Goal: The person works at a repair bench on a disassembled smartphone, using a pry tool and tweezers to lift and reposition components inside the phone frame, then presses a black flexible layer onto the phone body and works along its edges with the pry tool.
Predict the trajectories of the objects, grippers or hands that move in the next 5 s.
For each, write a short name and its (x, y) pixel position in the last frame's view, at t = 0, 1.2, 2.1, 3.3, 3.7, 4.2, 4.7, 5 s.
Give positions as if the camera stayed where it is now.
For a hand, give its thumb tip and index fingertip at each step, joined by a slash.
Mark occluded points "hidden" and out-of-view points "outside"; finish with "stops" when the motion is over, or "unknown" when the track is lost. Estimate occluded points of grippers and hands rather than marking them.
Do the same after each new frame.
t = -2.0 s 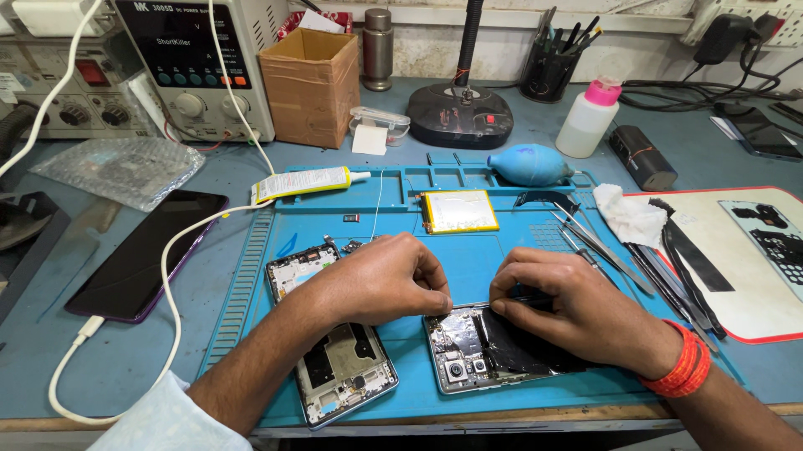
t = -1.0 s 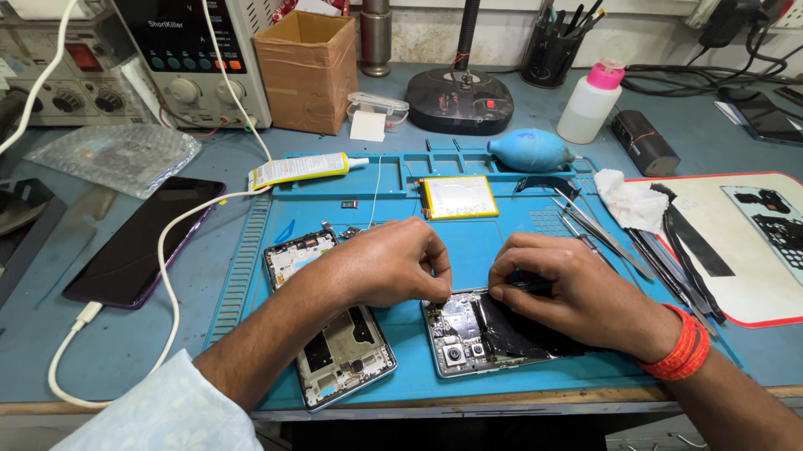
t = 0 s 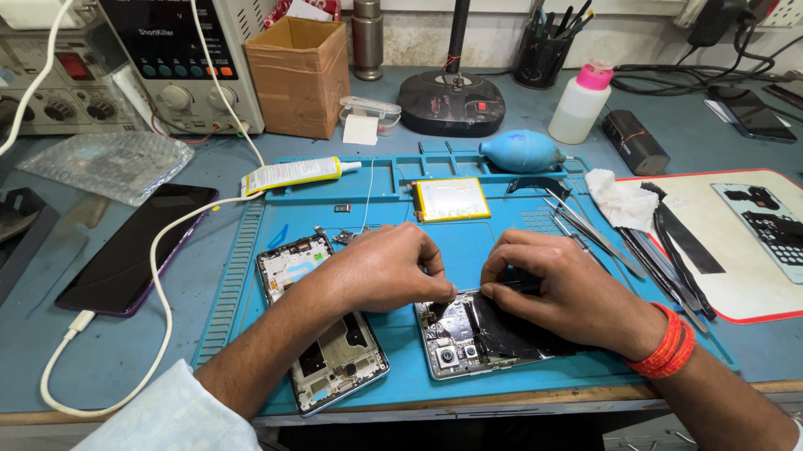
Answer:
left hand: (446, 298)/(427, 290) (447, 296)/(444, 283) (453, 297)/(443, 282) (463, 298)/(454, 284) (462, 295)/(463, 283) (456, 293)/(459, 283) stops
right hand: (489, 295)/(492, 285) (488, 295)/(487, 286) (488, 302)/(491, 289) (500, 302)/(486, 284) (497, 298)/(491, 287) (494, 297)/(484, 284) (501, 298)/(487, 281) (515, 297)/(505, 277)

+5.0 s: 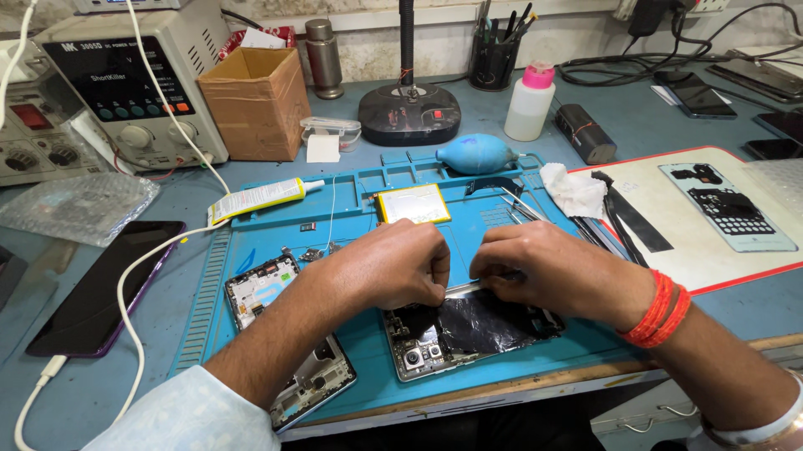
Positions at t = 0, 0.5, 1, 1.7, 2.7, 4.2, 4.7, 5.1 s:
metal tweezers: (529, 212) (529, 212) (529, 212) (557, 231) (580, 208) (515, 276) (512, 282) (520, 280)
left hand: (431, 299)/(430, 291) (428, 297)/(427, 291) (461, 288)/(458, 281) (454, 283)/(468, 277) (445, 292)/(458, 284) (439, 297)/(443, 292) stops
right hand: (489, 293)/(477, 276) (502, 272)/(494, 262) (535, 286)/(525, 267) (574, 248)/(582, 238) (592, 208)/(602, 205) (498, 293)/(502, 279) (497, 295)/(496, 282) (505, 292)/(505, 278)

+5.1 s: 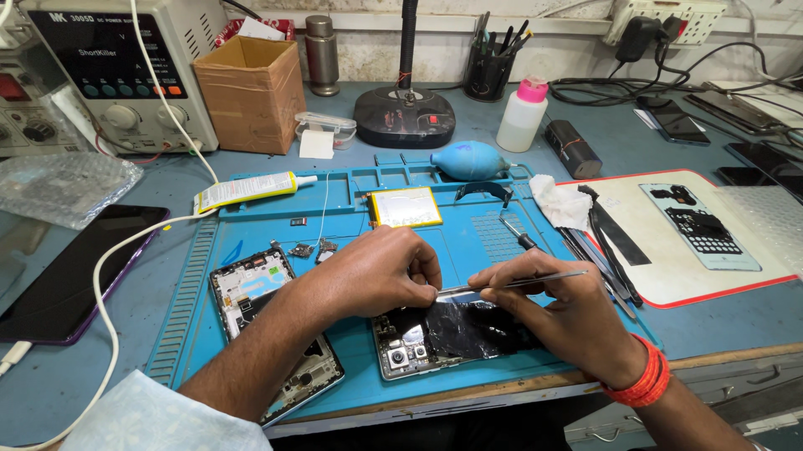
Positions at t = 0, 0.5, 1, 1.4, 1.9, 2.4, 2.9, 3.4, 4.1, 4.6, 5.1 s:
metal tweezers: (517, 283) (524, 281) (534, 280) (547, 275) (558, 272) (568, 271) (526, 279) (524, 279) (507, 280) (497, 284) (490, 288)
right hand: (491, 298)/(492, 284) (498, 298)/(503, 283) (507, 294)/(510, 281) (516, 292)/(519, 279) (527, 288)/(531, 277) (535, 283)/(541, 274) (505, 295)/(509, 280) (503, 295)/(506, 281) (488, 296)/(489, 281) (475, 299)/(472, 281) (469, 307)/(462, 285)

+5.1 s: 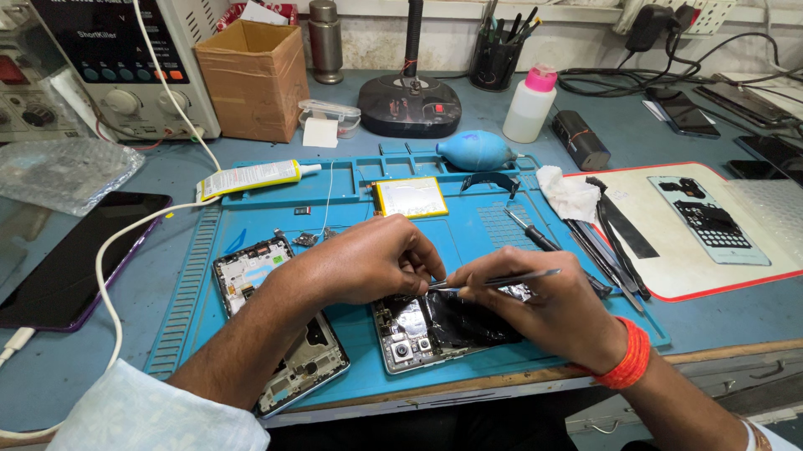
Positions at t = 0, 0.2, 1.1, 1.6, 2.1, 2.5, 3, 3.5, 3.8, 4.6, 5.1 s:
metal tweezers: (494, 281) (498, 283) (494, 283) (494, 284) (598, 251) (577, 244) (574, 245) (572, 246) (572, 247) (570, 258) (571, 256)
left hand: (425, 298)/(439, 283) (433, 298)/(441, 280) (415, 287)/(447, 252) (417, 288)/(443, 256) (441, 290)/(437, 280) (458, 281)/(449, 269) (489, 275)/(470, 270) stops
right hand: (473, 299)/(467, 277) (470, 301)/(465, 277) (471, 301)/(467, 278) (472, 299)/(470, 280) (553, 259)/(565, 243) (540, 255)/(549, 241) (537, 258)/(548, 243) (536, 260)/(549, 241) (532, 263)/(542, 251) (533, 271)/(539, 263) (534, 269)/(539, 261)

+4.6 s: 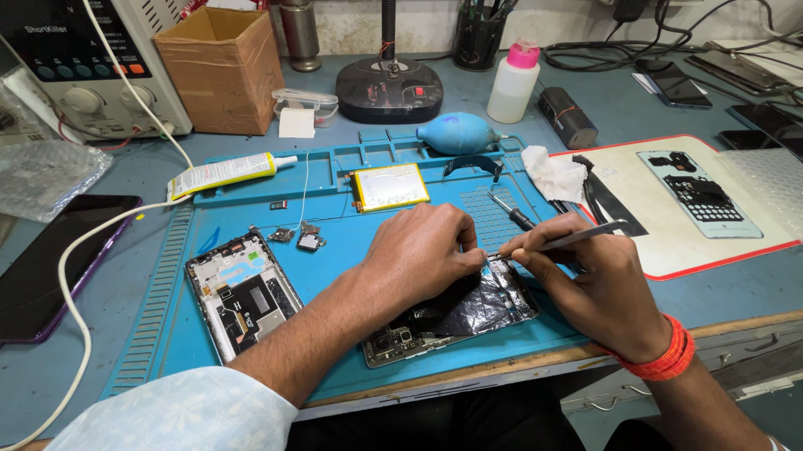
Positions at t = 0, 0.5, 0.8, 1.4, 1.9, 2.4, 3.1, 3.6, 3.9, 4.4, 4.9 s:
open phone frame with camera modules: (449, 311) (448, 311) (447, 313) (439, 285) (439, 282) (440, 281) (439, 280) (439, 281) (438, 280) (433, 277) (429, 277)
black flexible sheet: (464, 307) (464, 307) (464, 307) (447, 284) (451, 257) (442, 242) (462, 251) (462, 253) (462, 253) (469, 258) (473, 263)
metal tweezers: (558, 242) (559, 239) (554, 245) (599, 221) (614, 228) (591, 260) (586, 260) stops
left hand: (482, 264)/(463, 257) (481, 265)/(461, 257) (490, 258)/(471, 251) (411, 319)/(473, 266) (442, 274)/(469, 234) (447, 257)/(464, 237) (454, 264)/(457, 245) (457, 265)/(458, 246) (459, 266)/(457, 248) (480, 288)/(452, 253) (485, 296)/(458, 250)
right hand: (522, 256)/(526, 248) (522, 254)/(527, 246) (519, 258)/(524, 248) (547, 228)/(562, 209) (557, 233)/(574, 215) (542, 273)/(552, 257) (535, 274)/(545, 260) stops

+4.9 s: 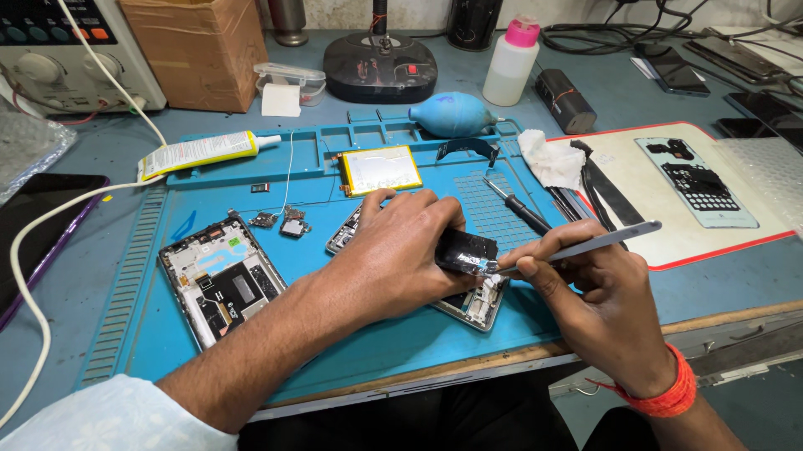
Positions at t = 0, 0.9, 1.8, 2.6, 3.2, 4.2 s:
metal tweezers: (578, 248) (568, 244) (574, 237) stops
right hand: (526, 263)/(537, 252) (520, 258)/(527, 252) (536, 257)/(551, 231) (527, 256)/(548, 233) (519, 258)/(542, 236) (523, 258)/(541, 237)

